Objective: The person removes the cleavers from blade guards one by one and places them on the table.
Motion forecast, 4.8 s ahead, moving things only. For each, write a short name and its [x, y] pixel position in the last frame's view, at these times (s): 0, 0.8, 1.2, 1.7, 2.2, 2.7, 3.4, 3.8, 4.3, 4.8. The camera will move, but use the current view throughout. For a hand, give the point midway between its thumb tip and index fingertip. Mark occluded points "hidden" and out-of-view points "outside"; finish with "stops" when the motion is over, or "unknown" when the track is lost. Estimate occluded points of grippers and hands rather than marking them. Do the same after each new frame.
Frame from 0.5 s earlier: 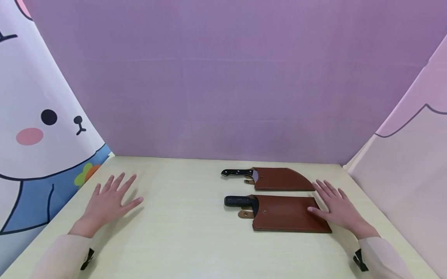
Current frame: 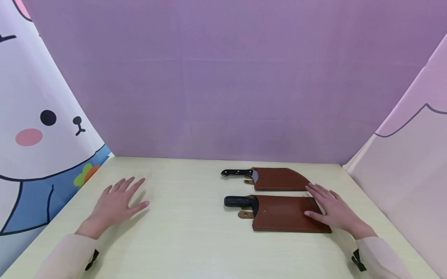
left hand: [143, 192] [158, 198] [166, 201] [177, 203] [189, 205] [199, 207] [214, 207] [224, 204] [234, 201] [242, 199]
right hand: [305, 200] [296, 207] [291, 209] [285, 211] [281, 213] stops

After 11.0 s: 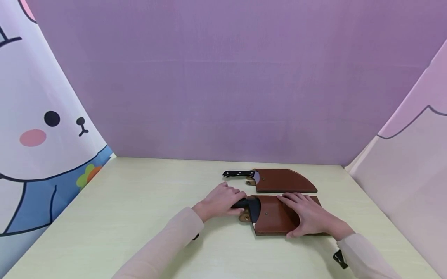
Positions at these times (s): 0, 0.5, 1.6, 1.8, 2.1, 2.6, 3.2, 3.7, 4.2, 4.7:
rectangular brown leather blade guard: [289, 215] [289, 215] [292, 216] [293, 216] [294, 217] [295, 217] [296, 217] stops
left hand: [242, 205] [241, 205] [236, 205] [236, 204] [236, 205] [235, 204] [233, 204] stops

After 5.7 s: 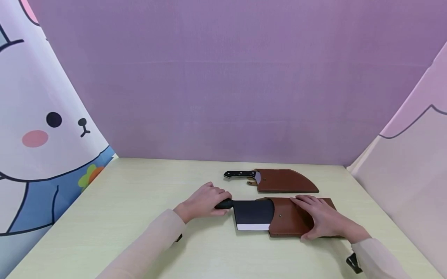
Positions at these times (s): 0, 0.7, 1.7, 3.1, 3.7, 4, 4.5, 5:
rectangular black cleaver: [248, 212] [246, 212] [243, 212] [236, 211] [230, 211] [225, 210] [218, 213] [208, 214]
rectangular brown leather blade guard: [302, 217] [304, 218] [307, 218] [313, 218] [313, 218] [313, 218] [309, 217] [303, 216]
left hand: [228, 205] [226, 205] [221, 205] [212, 205] [205, 205] [200, 205] [193, 207] [184, 208]
right hand: [294, 218] [296, 219] [299, 218] [306, 220] [306, 220] [306, 219] [302, 219] [298, 218]

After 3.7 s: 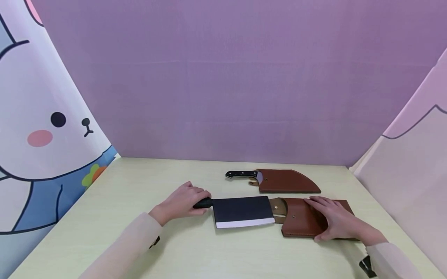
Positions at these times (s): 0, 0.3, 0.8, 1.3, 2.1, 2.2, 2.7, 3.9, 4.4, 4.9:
rectangular black cleaver: [231, 211] [227, 210] [219, 213] [210, 214] [203, 216] stops
rectangular brown leather blade guard: [315, 219] [315, 218] [311, 217] [305, 216] [301, 218] stops
left hand: [207, 204] [202, 204] [195, 207] [186, 208] [178, 209] [177, 209] [176, 208] [178, 211] [184, 207] [200, 201]
right hand: [308, 220] [308, 220] [304, 219] [300, 218] [294, 219] [293, 219] [293, 219] [294, 219] [292, 212] [288, 201]

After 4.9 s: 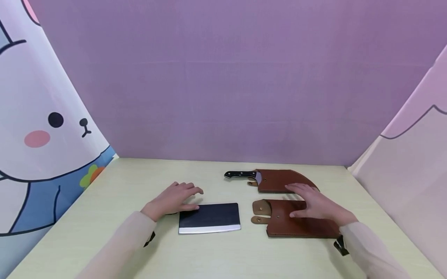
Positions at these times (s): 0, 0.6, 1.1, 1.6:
left hand: [199, 202] [215, 189] [219, 182] [225, 174]
right hand: [287, 201] [282, 190] [279, 186] [277, 184]

